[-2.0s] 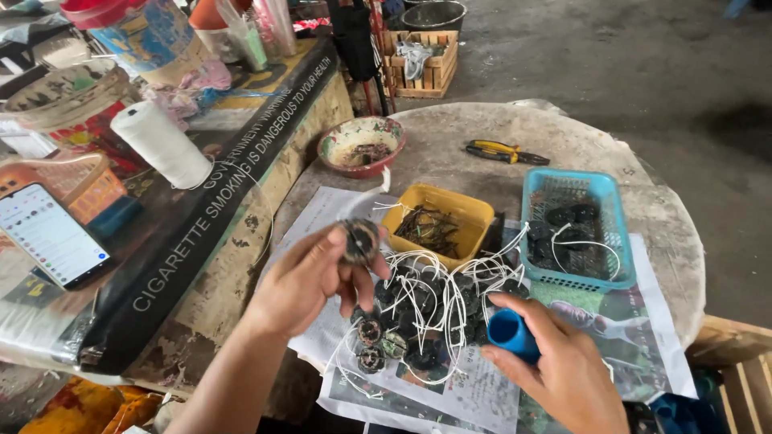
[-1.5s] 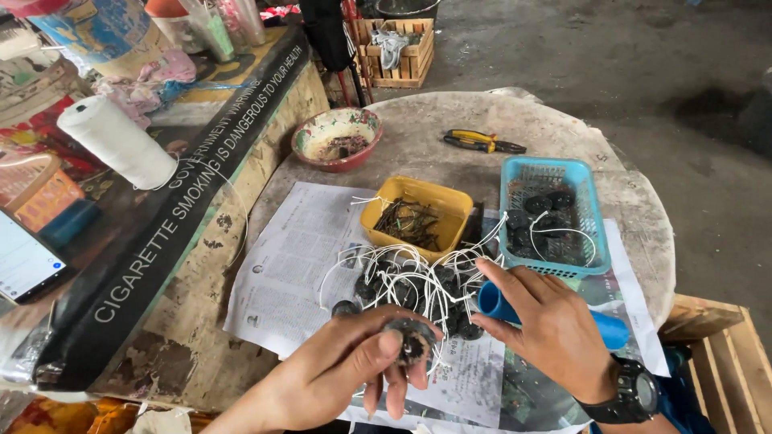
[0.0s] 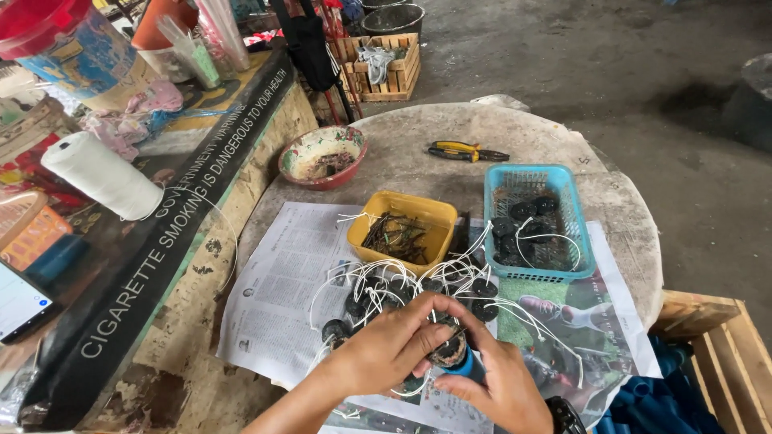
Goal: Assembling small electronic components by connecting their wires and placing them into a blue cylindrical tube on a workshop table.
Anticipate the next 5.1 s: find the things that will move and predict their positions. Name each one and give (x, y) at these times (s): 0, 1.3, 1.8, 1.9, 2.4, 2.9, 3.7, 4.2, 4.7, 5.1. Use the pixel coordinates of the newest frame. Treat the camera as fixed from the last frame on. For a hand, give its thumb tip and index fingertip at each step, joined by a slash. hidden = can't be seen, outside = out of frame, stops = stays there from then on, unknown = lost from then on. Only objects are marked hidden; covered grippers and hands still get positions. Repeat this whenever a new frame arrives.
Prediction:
blue plastic tube: (460, 365) (488, 380) (549, 342) (555, 342) (548, 348) (486, 352) (483, 400) (474, 375) (468, 374) (463, 377)
round black cap with white cord: (448, 346) (477, 360) (621, 309) (611, 308) (583, 316) hidden hidden hidden hidden hidden
left hand: (446, 330)/(461, 314) (482, 389)/(483, 334) (434, 362)/(434, 328) (442, 379)/(438, 353) (478, 382)/(478, 378) (464, 330)/(456, 337) (481, 371)/(479, 380) (439, 371)/(439, 372) (433, 384)/(446, 373) (441, 369)/(442, 363)
right hand: (434, 374)/(446, 299) (484, 391)/(502, 335) (613, 331)/(621, 300) (609, 326)/(604, 300) (589, 329)/(573, 306) (505, 370)/(470, 373) (488, 393)/(491, 379) (471, 383)/(478, 385) (463, 388)/(468, 385) (459, 389)/(471, 371)

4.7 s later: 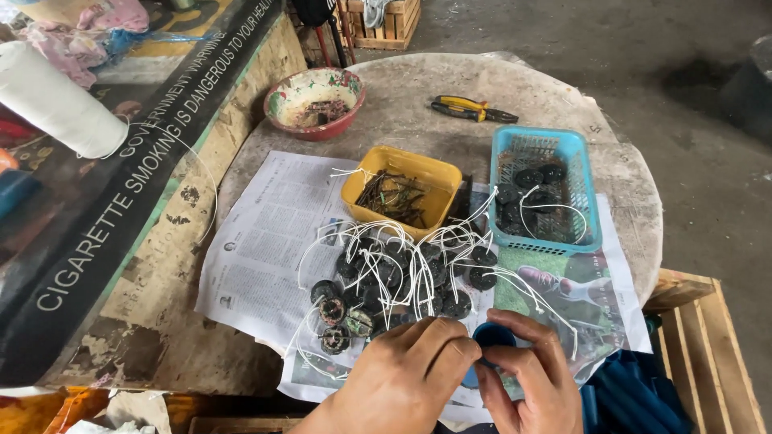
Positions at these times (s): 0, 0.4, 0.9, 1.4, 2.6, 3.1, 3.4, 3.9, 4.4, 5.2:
left hand: (455, 362)/(471, 352) (465, 347)/(464, 340) (457, 333)/(460, 341) (456, 335)/(455, 340) (445, 338)/(443, 343) (454, 329)/(452, 330) (456, 331)/(454, 326) (463, 334)/(480, 311) (483, 337)/(476, 339) (483, 335)/(478, 336)
right hand: (479, 364)/(484, 360) (476, 365)/(491, 347) (478, 368)/(484, 347) (479, 362)/(482, 345) (474, 367)/(469, 350) (479, 361)/(473, 342) (485, 356)/(473, 341) (485, 357)/(484, 348) (495, 358)/(483, 349) (490, 352)/(488, 354)

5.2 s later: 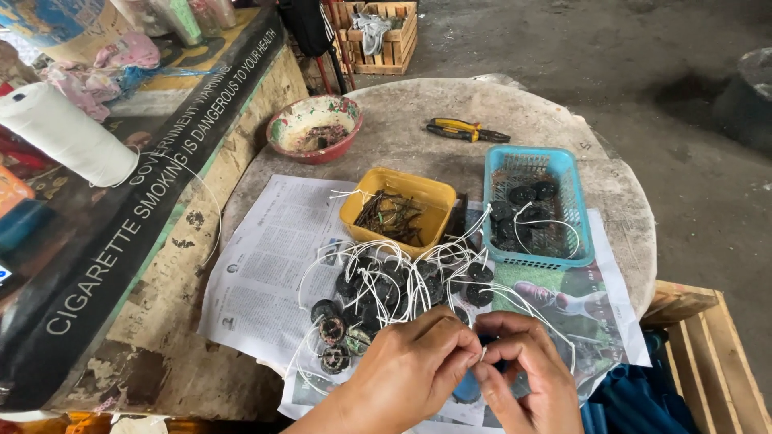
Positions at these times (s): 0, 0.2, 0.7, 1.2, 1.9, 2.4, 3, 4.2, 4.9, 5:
blue plastic tube: (475, 375) (477, 369) (471, 372) hidden hidden (479, 364) (493, 374) (504, 374) (488, 378) (487, 377)
left hand: (471, 348)/(467, 350) (468, 340)/(462, 345) (468, 320)/(455, 318) (493, 342)/(482, 356) (394, 201)/(399, 206) (424, 192)/(422, 186) (478, 367)/(472, 359) (489, 375)/(483, 368) (449, 368)/(443, 379) (439, 371)/(443, 383)
right hand: (481, 365)/(480, 368) (490, 365)/(490, 367) (491, 373)/(486, 383) (494, 379)/(492, 374) (508, 362)/(499, 357) (514, 371)/(486, 364) (519, 356)/(515, 363) (526, 357)/(517, 362) (482, 399)/(487, 352) (479, 398)/(487, 348)

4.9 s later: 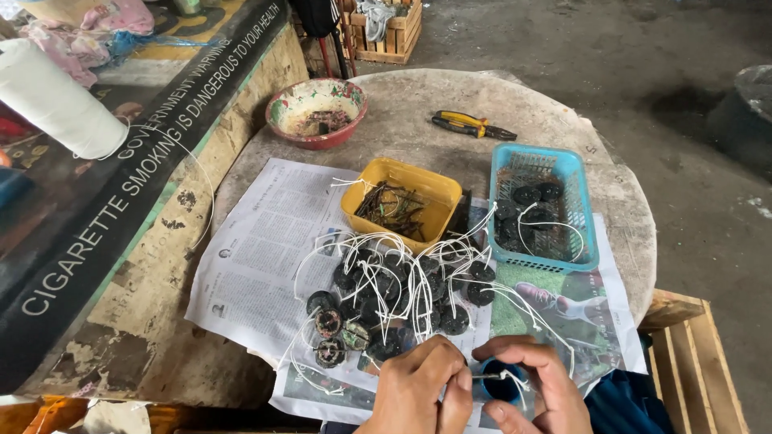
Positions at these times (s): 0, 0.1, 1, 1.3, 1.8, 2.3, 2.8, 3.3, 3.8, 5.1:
blue plastic tube: (499, 381) (498, 380) (492, 382) (487, 383) (492, 395) (508, 402) (500, 379) (505, 390) (505, 397) (507, 367)
thin rusty nail: (486, 377) (483, 376) (486, 377) (480, 379) (483, 400) (496, 386) (493, 376) (508, 391) (509, 392) hidden
left hand: (464, 370)/(456, 381) (451, 373)/(455, 385) (459, 363)/(449, 396) (451, 358)/(439, 392) (466, 355)/(454, 390) (488, 361)/(468, 389) (460, 348)/(457, 388) (483, 362)/(479, 385) (494, 362)/(471, 383) (430, 383)/(423, 331)
right hand: (493, 403)/(498, 354) (489, 402)/(498, 350) (520, 381)/(506, 373) (514, 386)/(499, 371) (506, 385)/(505, 390) (511, 367)/(506, 378) (491, 398)/(491, 350) (501, 412)/(498, 354) (504, 418)/(500, 362) (575, 378)/(565, 344)

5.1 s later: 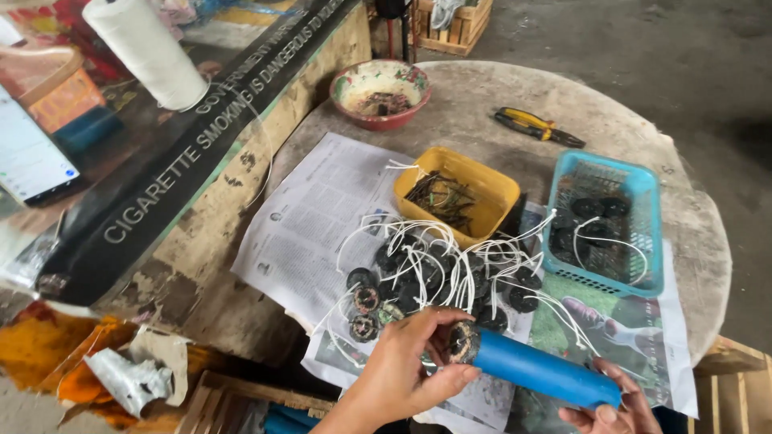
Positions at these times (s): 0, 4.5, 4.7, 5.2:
blue plastic tube: hidden (578, 371) (502, 343) (469, 321)
round black cap with white cord: (365, 299) hidden hidden (412, 250)
left hand: (474, 368)/(469, 318) (371, 302)/(384, 286) (388, 298)/(388, 289) (398, 246)/(404, 238)
right hand: (610, 399)/(602, 362) (543, 366)/(529, 328) (495, 341)/(496, 295) (458, 331)/(459, 290)

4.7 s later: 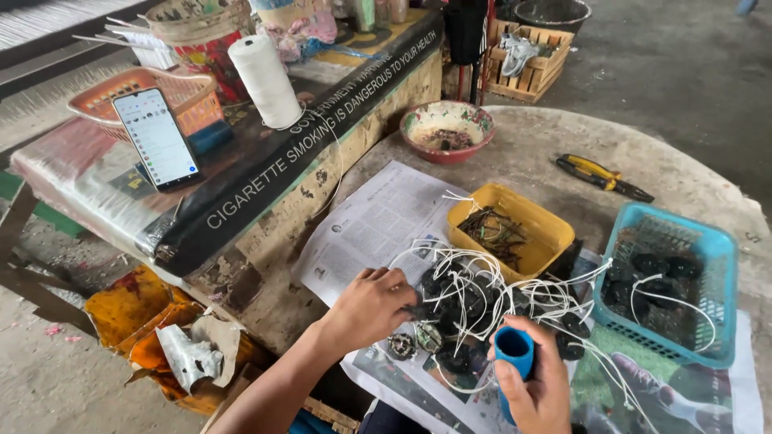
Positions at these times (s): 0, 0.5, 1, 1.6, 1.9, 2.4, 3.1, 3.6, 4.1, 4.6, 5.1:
blue plastic tube: (511, 368) (485, 344) (499, 337) (509, 343) (511, 350) (522, 372) (510, 397) (522, 388) (522, 396) (563, 386) (563, 384)
round black cap with white cord: hidden (432, 259) (554, 271) (484, 384) (429, 386) (396, 360) (497, 385) (513, 363) (515, 373) (648, 360) (627, 374)
left hand: (412, 311)/(414, 304) (421, 254)/(428, 250) (543, 262)/(544, 253) (490, 372)/(481, 370) (437, 368)/(436, 366) (406, 343)/(399, 350) (508, 370)/(497, 363) (523, 399)/(517, 335) (529, 413)/(515, 348) (474, 393)/(472, 341) (498, 429)/(500, 386)
right hand: (505, 364)/(513, 323) (472, 350)/(480, 315) (489, 337)/(499, 299) (502, 335)/(511, 296) (501, 341)/(517, 300) (511, 367)/(525, 325) (491, 401)/(525, 340) (509, 392)/(542, 340) (519, 403)/(529, 358) (647, 381)/(636, 349) (638, 387)/(620, 356)

